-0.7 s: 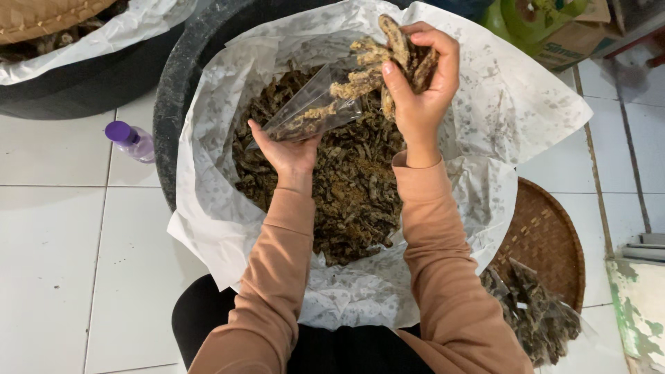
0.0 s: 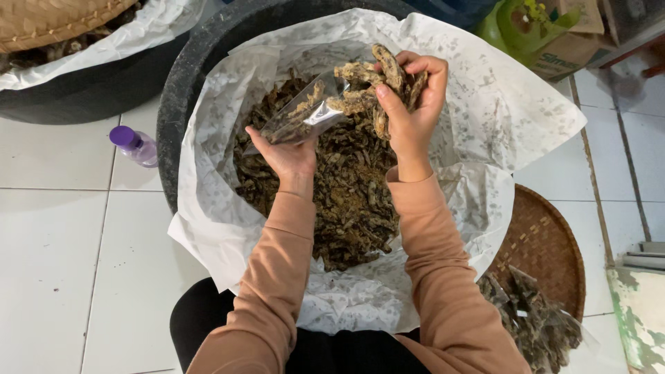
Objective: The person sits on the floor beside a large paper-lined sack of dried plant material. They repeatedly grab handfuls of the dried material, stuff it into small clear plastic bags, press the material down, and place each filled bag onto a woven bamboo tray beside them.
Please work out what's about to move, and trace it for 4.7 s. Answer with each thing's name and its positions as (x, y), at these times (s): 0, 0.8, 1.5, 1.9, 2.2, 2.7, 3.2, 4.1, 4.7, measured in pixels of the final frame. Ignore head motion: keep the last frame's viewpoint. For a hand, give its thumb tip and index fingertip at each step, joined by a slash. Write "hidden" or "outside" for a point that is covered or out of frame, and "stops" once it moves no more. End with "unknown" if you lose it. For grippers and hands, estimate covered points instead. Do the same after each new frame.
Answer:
small clear plastic bag: (306, 110) (325, 122) (338, 137) (347, 134) (328, 136) (298, 115) (302, 114) (414, 161) (474, 279)
handful of dried plant pieces: (384, 83) (364, 114) (359, 150) (345, 135) hidden hidden hidden hidden hidden
left hand: (247, 130)/(273, 111) (265, 124)/(293, 109) (296, 133)/(312, 121) (307, 127)/(324, 119) (291, 120)/(311, 113) (259, 113)/(276, 103) (252, 116)/(273, 103) (409, 150)/(421, 153) (472, 275)/(465, 268)
right hand: (379, 86)/(409, 71) (379, 121)/(391, 105) (380, 156)/(392, 145) (375, 151)/(382, 142) (371, 153)/(376, 137) (321, 208)/(312, 192) (348, 158)/(349, 139) (429, 215)/(431, 180) (461, 302)/(482, 284)

